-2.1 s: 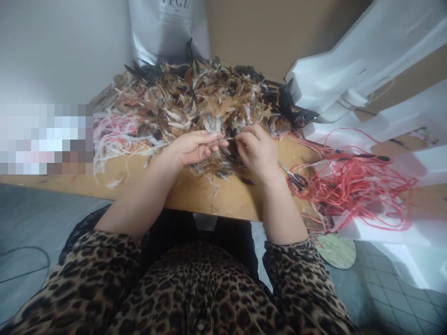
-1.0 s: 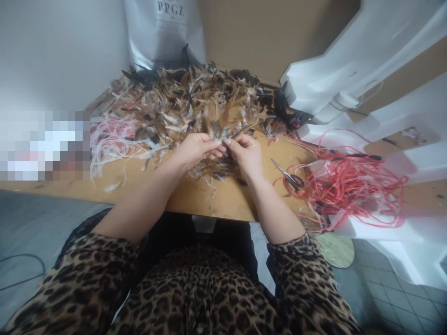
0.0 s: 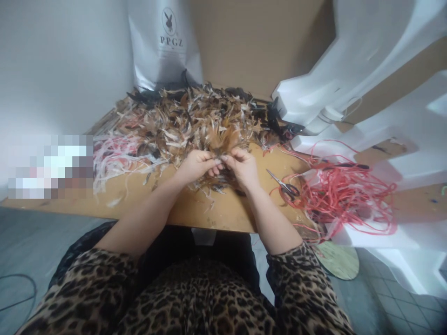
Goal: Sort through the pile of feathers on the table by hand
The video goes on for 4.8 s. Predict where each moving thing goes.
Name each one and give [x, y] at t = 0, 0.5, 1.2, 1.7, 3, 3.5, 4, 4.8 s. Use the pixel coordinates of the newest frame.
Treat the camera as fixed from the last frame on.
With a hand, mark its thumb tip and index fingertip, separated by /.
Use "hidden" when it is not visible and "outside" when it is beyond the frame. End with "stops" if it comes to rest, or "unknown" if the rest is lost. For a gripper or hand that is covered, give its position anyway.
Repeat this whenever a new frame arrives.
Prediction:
bunch of brown feathers: [222, 142] [228, 145] [196, 116] [161, 124] [192, 144] [192, 145] [191, 142] hidden
small brown feather: hidden hidden hidden [197, 182] [204, 164] [205, 163] [205, 163] hidden
left hand: [226, 163]/[221, 168] [222, 166]/[222, 168] [206, 136]/[205, 143] [179, 141]/[180, 146] [197, 167]/[201, 166] [197, 168]/[202, 168] [199, 159]/[197, 163] [206, 195]/[203, 191]
right hand: [221, 156]/[226, 161] [218, 159]/[223, 164] [213, 169]/[215, 170] [199, 185]/[199, 187] [204, 167]/[210, 168] [207, 165]/[208, 167] [212, 161]/[210, 166] [203, 176]/[206, 179]

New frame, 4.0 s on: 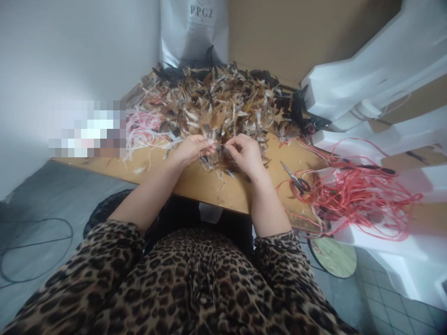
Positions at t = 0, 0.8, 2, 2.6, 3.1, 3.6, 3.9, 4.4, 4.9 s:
bunch of brown feathers: [210, 124] hidden [221, 131] [222, 133] [221, 129] [226, 155] [221, 130] [221, 130] [223, 133]
left hand: [216, 141]/[214, 145] [219, 175]/[217, 171] [221, 147]/[221, 147] [218, 153]/[221, 157] [220, 147]/[219, 150] [223, 164]/[223, 166] [219, 147]/[218, 149] [223, 150]/[219, 153] [224, 155]/[222, 156]
right hand: [228, 145]/[226, 149] [219, 157]/[221, 161] [224, 149]/[222, 155] [222, 152]/[221, 156] [222, 149]/[222, 152] [224, 152]/[226, 154] [219, 147]/[222, 150] [219, 144]/[222, 149] [227, 142]/[231, 147]

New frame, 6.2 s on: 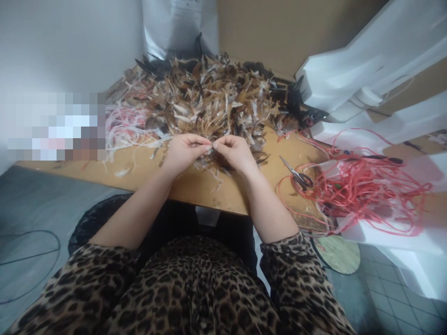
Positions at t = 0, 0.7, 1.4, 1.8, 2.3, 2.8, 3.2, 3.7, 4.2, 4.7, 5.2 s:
left hand: [214, 147]/[209, 144] [212, 149]/[210, 149] [211, 148]/[206, 147] [213, 153]/[209, 148] [210, 154]/[211, 149] [206, 152]/[212, 149] stops

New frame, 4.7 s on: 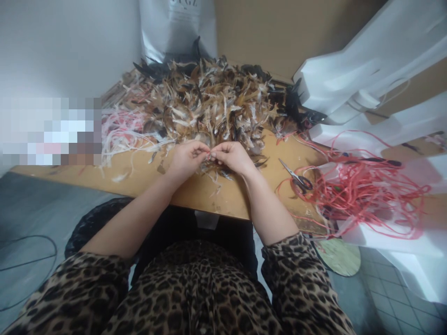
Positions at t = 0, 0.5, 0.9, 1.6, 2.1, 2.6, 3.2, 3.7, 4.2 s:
bunch of brown feathers: [211, 134] [211, 134] [210, 133] [211, 134] [211, 137] [211, 136] [212, 129] [226, 117] [232, 119]
left hand: [207, 154]/[209, 153] [206, 154]/[208, 154] [205, 153]/[207, 154] [207, 152]/[207, 154] [208, 153]/[206, 154] [206, 155]/[205, 157] [210, 145]/[204, 147] [226, 141]/[212, 134] [228, 143]/[219, 133]
right hand: [211, 155]/[210, 156] [212, 153]/[212, 155] [210, 154]/[209, 155] [212, 153]/[211, 155] [217, 151]/[216, 152] [219, 152]/[218, 152] [216, 146]/[216, 147] [225, 134]/[226, 135] [226, 135]/[230, 141]

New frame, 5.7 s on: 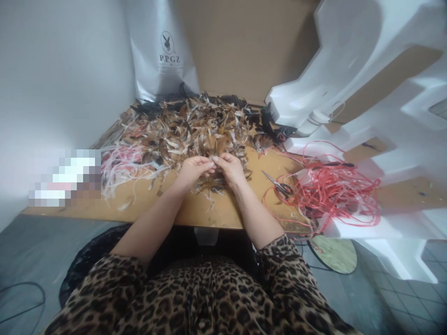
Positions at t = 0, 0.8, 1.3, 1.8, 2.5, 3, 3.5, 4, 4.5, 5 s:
bunch of brown feathers: [217, 145] [271, 127] [263, 142] [258, 150] stops
grey-brown feather with pale base: hidden hidden hidden hidden hidden [227, 163] [225, 161] [220, 163] [216, 161] [214, 162]
left hand: [215, 164]/[212, 164] [217, 166]/[216, 162] [214, 166]/[215, 164] [209, 161]/[211, 159] [211, 162]/[212, 160] [214, 164]/[216, 164] [219, 166]/[218, 167] [221, 172]/[219, 170] [216, 167]/[212, 167] [214, 167]/[210, 166]
right hand: [212, 157]/[218, 162] [266, 135]/[269, 143] [266, 153]/[266, 153] [261, 147]/[261, 146] [220, 186]/[218, 185] [226, 159]/[232, 160] [225, 155]/[231, 158] [218, 156]/[224, 161] [220, 156]/[223, 159] [219, 160]/[220, 165]

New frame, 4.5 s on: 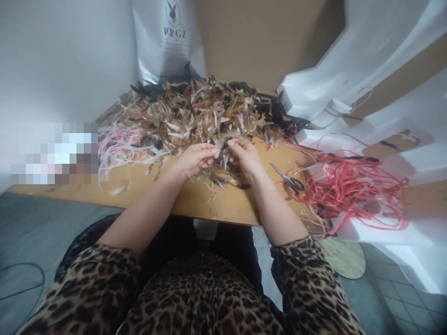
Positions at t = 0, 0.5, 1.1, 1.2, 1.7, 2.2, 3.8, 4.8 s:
right hand: [226, 140]/[229, 146] [224, 144]/[226, 152] [221, 149]/[225, 152] [221, 148]/[225, 151] [221, 149]/[227, 154] [220, 149]/[225, 153] [224, 146]/[232, 153] [225, 143]/[231, 151]

